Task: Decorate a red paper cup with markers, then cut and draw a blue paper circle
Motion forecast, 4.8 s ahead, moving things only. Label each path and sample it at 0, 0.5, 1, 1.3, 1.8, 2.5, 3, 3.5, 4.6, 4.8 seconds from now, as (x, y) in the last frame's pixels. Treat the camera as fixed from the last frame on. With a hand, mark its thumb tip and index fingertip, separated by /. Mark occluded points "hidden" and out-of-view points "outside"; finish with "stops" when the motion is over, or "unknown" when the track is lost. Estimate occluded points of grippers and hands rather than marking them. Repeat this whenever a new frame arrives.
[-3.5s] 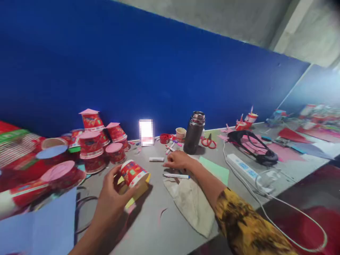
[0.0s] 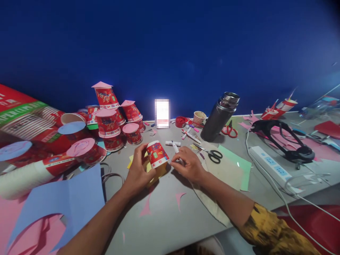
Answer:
white marker with blue end: (177, 151) (178, 151) (179, 149) (180, 149) (175, 154) (183, 157) (192, 154) (187, 157) (182, 168) (182, 169)
left hand: (155, 168)/(150, 145) (162, 168)/(152, 145) (163, 166)/(150, 148) (164, 166)/(152, 148) (165, 167)/(157, 146) (151, 165)/(149, 143) (151, 170)/(151, 145) (153, 169)/(151, 146) (156, 170)/(154, 146) (157, 169)/(155, 147)
right hand: (171, 161)/(172, 164) (173, 160)/(175, 162) (171, 158)/(175, 161) (176, 155)/(178, 160) (172, 163)/(176, 166) (179, 157)/(176, 151) (182, 154)/(179, 154) (176, 156)/(176, 160) (170, 169)/(170, 169) (170, 169)/(168, 170)

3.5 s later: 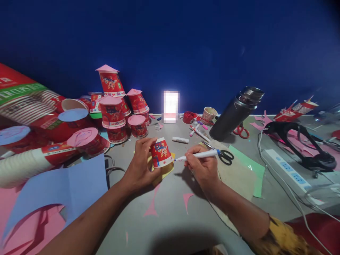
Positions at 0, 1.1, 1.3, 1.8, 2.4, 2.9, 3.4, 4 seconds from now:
white marker with blue end: (199, 155) (194, 167) (193, 168) (191, 169) (189, 169) stops
left hand: (160, 165)/(159, 140) (163, 166)/(163, 141) (165, 166)/(164, 141) (168, 167)/(164, 142) stops
right hand: (187, 154)/(187, 158) (181, 167)/(180, 167) (180, 167)/(178, 168) (178, 168)/(177, 169) (176, 168)/(175, 169) (177, 170)/(175, 171) stops

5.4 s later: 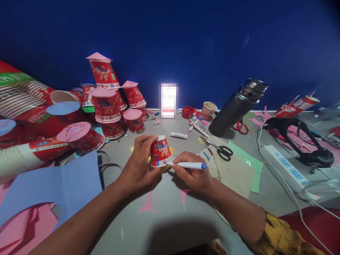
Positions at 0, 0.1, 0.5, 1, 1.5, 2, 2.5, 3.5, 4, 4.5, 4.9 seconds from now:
white marker with blue end: (188, 165) (188, 164) (189, 163) (189, 163) (191, 162) (189, 163) (193, 159) (193, 159) (189, 167) (190, 165) (187, 164)
left hand: (162, 162)/(160, 138) (162, 161)/(160, 138) (160, 162)/(161, 138) (161, 163)/(162, 138) (159, 162)/(161, 138) (160, 163)/(161, 138) (155, 162)/(157, 136) (155, 163)/(157, 138) (163, 163)/(160, 139) (159, 163)/(159, 138) (160, 162)/(153, 137)
right hand: (174, 165)/(173, 166) (174, 164)/(173, 166) (176, 163)/(174, 164) (175, 162)/(174, 164) (176, 161)/(175, 163) (174, 163)/(173, 165) (179, 158)/(179, 161) (180, 158)/(179, 160) (175, 166)/(174, 168) (176, 164)/(175, 165) (176, 160)/(178, 155)

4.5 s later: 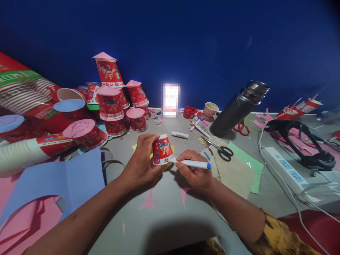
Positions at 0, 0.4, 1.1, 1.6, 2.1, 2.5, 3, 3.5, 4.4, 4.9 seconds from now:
white marker with blue end: (191, 164) (187, 163) (185, 173) (195, 161) stops
left hand: (160, 161)/(161, 137) (162, 160)/(155, 135) (166, 164)/(162, 139) (170, 162)/(161, 138) stops
right hand: (177, 162)/(176, 163) (177, 158)/(179, 154) (175, 164)/(174, 162) (181, 161)/(180, 163) (180, 162)/(179, 164) stops

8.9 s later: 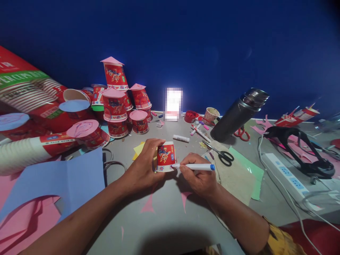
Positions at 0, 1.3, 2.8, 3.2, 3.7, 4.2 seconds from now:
white marker with blue end: (194, 166) (186, 173) (192, 168) (193, 168) (196, 165) (196, 165)
right hand: (181, 165)/(180, 170) (179, 167)/(175, 165) (180, 167)/(180, 170) (180, 167)/(179, 170) (183, 164)/(183, 168) (183, 165)/(183, 169)

